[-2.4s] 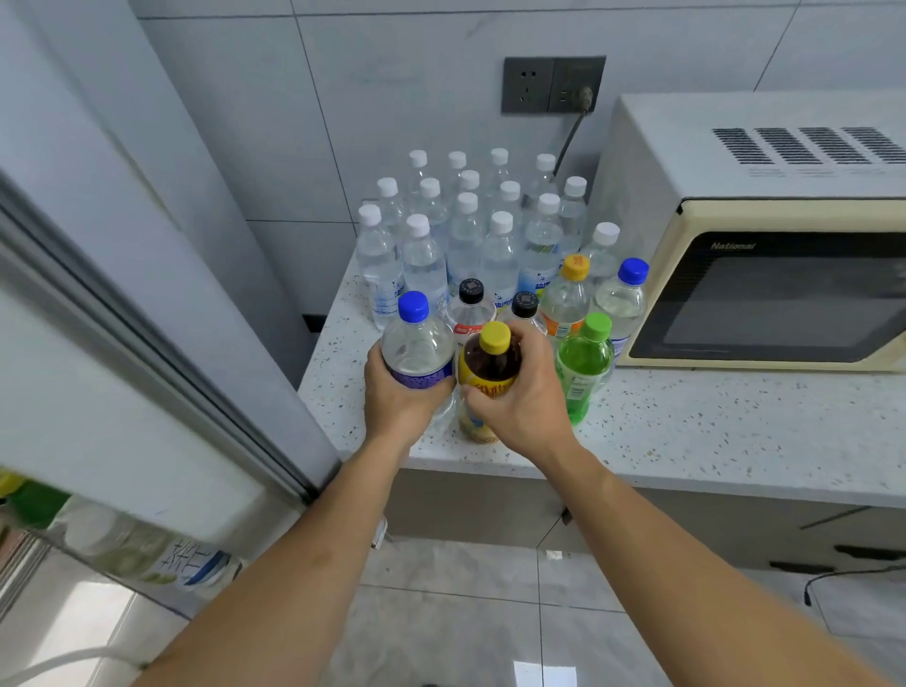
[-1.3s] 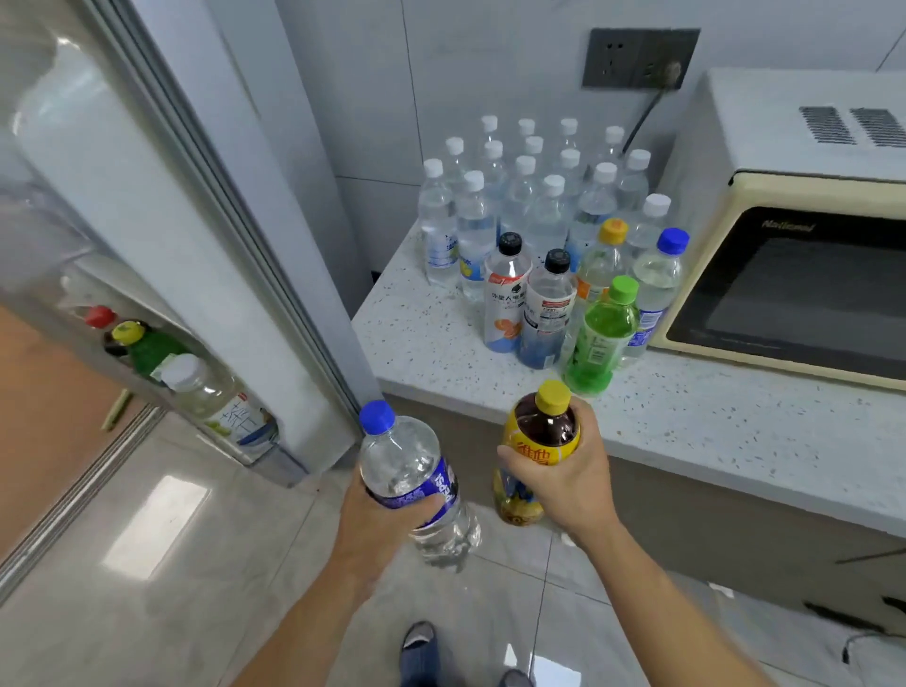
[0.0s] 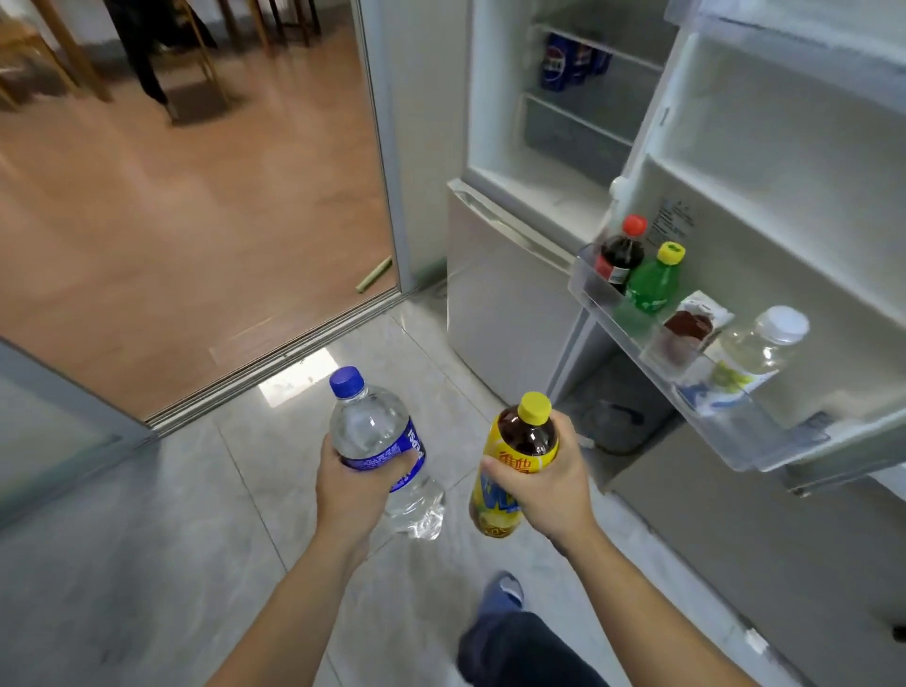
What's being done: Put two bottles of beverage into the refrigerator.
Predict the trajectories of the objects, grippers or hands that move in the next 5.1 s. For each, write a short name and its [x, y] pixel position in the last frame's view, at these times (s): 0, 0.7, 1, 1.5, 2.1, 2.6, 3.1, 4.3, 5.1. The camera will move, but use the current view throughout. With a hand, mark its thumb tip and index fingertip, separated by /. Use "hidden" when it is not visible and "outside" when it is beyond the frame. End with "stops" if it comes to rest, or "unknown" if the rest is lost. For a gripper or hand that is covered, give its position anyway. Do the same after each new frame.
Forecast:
clear Pepsi bottle with blue cap: [385, 453] [383, 233] [400, 180] [469, 127] [517, 106] [522, 106] [506, 92] [489, 144] [537, 79]
iced tea bottle with yellow label: [512, 465] [452, 240] [460, 208] [513, 158] [553, 124] [544, 118] [545, 130] [522, 162] [570, 98]
left hand: [419, 460]/[369, 420] [400, 238]/[380, 218] [411, 185]/[408, 171] [479, 137]/[474, 115] [526, 111]/[523, 99] [532, 104]/[536, 84] [528, 64]/[518, 64] [485, 147]/[478, 173] [530, 79]/[524, 114]
right hand: [483, 465]/[520, 417] [429, 240]/[464, 215] [439, 206]/[479, 188] [494, 153]/[535, 140] [539, 110]/[576, 109] [546, 71]/[573, 100] [560, 91]/[569, 122] [502, 170]/[506, 189] [553, 110]/[557, 125]

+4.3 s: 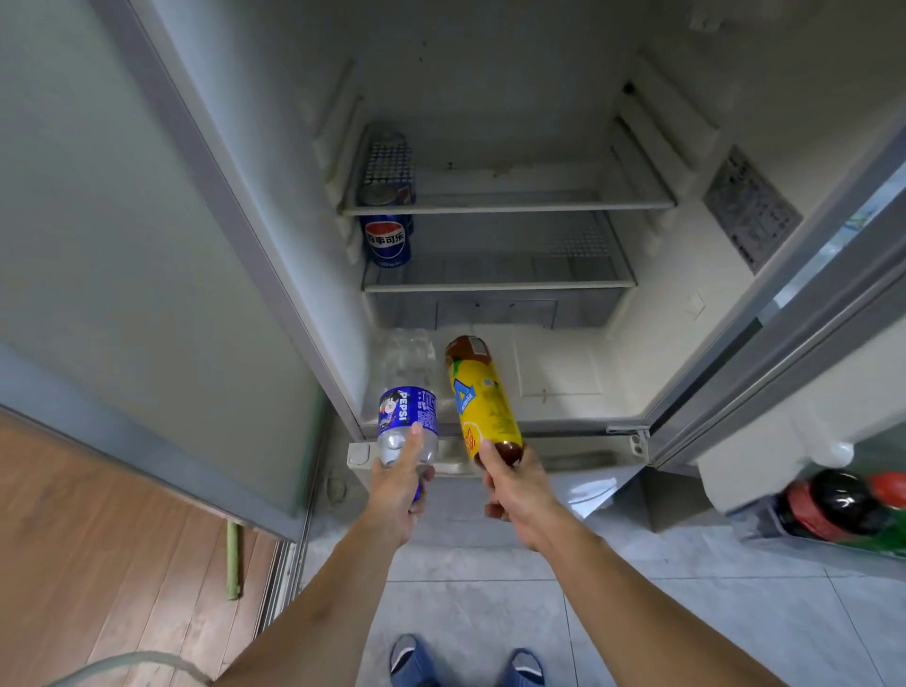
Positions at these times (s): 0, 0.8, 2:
clear Pepsi bottle with blue cap: [406, 404] [438, 298] [434, 231]
iced tea bottle with yellow label: [483, 401] [507, 297] [483, 217]
left hand: [417, 422]/[419, 448] [441, 311]/[444, 347] [446, 295]/[428, 233]
right hand: [480, 439]/[490, 448] [506, 331]/[510, 338] [491, 273]/[506, 222]

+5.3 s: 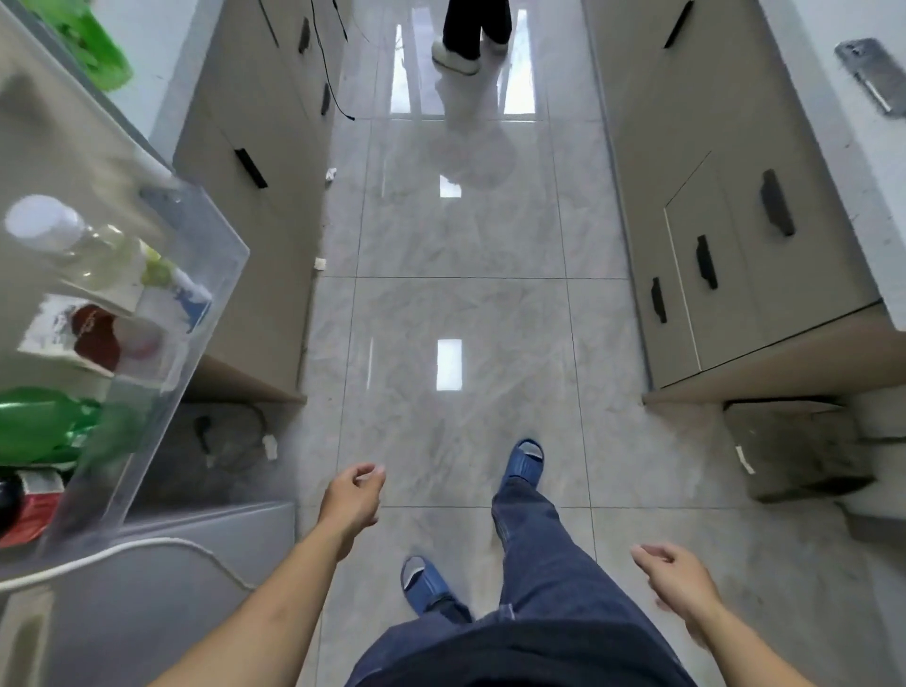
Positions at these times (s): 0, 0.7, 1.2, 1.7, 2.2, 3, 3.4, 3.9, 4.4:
black-capped bottle with white and orange label: hidden outside outside outside outside outside [5, 120] [48, 149] [185, 158]
black-capped bottle with white and blue label: hidden [9, 56] [9, 56] [9, 56] [9, 56] [21, 65] [34, 88] [23, 86] [68, 114]
left hand: [379, 469]/[376, 469] [390, 386]/[387, 397] [355, 239]/[357, 246] [345, 202]/[348, 218] [298, 174]/[293, 184] outside outside [25, 47]/[38, 61] [153, 72]/[163, 76]
right hand: [633, 552]/[640, 556] [572, 262]/[575, 271] [521, 171]/[528, 179] [454, 116]/[462, 119] [296, 72]/[303, 75] outside outside outside [44, 21]/[26, 22]

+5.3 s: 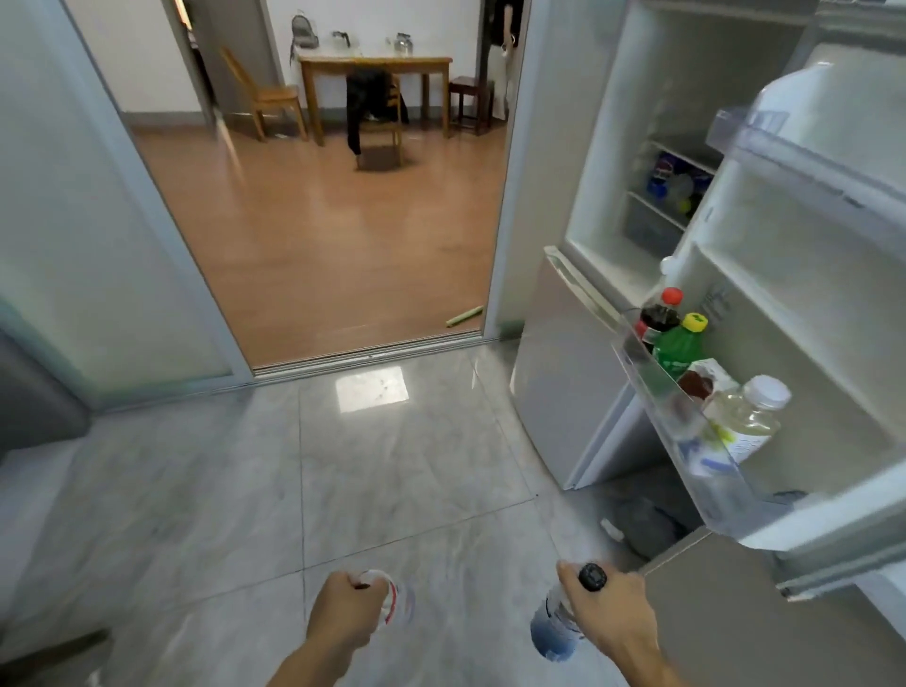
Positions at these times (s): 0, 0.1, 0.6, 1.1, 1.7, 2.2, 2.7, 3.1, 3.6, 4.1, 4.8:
black-capped bottle with white and orange label: [385, 599] [366, 602] [387, 479] [450, 359] [519, 265] [609, 222] [681, 212] [714, 211] [721, 213] [734, 213] [745, 214]
black-capped bottle with white and blue label: [563, 618] [539, 606] [493, 485] [522, 390] [559, 297] [655, 257] [713, 238] [736, 239] [750, 232] [757, 226] [766, 224]
left hand: [379, 579]/[377, 603] [354, 581]/[353, 604] [381, 464]/[382, 479] [443, 342]/[437, 358] [500, 252]/[500, 261] [582, 210]/[583, 219] [657, 196]/[658, 211] [694, 202]/[693, 209] [692, 214]/[710, 204] [690, 225]/[716, 215] [701, 227]/[730, 215]
right hand: [563, 562]/[577, 594] [538, 552]/[549, 584] [511, 456]/[506, 464] [541, 369]/[544, 382] [560, 284]/[554, 289] [639, 247]/[630, 257] [695, 227]/[694, 236] [719, 222]/[720, 235] [716, 234]/[748, 226] [706, 237]/[732, 231] [723, 232]/[756, 229]

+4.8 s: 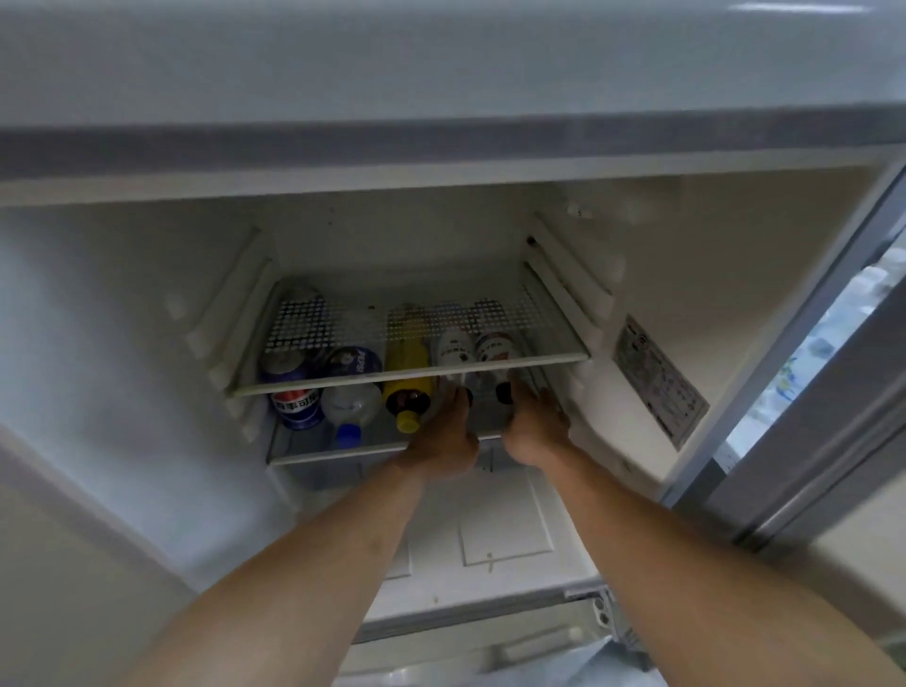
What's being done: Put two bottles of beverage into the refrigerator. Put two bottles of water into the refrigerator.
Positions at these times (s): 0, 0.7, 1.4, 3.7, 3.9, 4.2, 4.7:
left hand: [470, 431]/[464, 382] [416, 580]/[421, 598] outside unknown
right hand: [502, 414]/[511, 375] [526, 553]/[510, 556] outside unknown

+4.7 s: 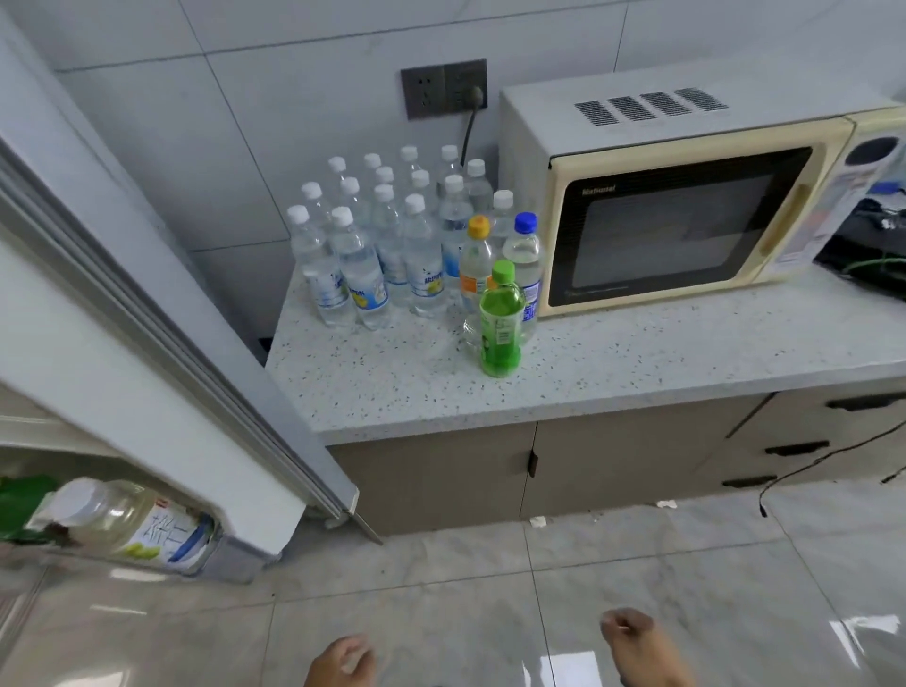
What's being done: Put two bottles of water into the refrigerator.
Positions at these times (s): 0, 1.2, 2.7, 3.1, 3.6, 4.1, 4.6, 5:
green soda bottle: [500, 320] [502, 309] [596, 229] stops
clear bottle with orange cap and label: [476, 279] [478, 275] [540, 284] stops
water bottle with white cap: [361, 271] [361, 271] [361, 271] [365, 271] [373, 307] [382, 334] [383, 362] [388, 428]
water bottle with white cap: [423, 258] [423, 258] [423, 258] [423, 266] [436, 286] [453, 319] [477, 342] [467, 392]

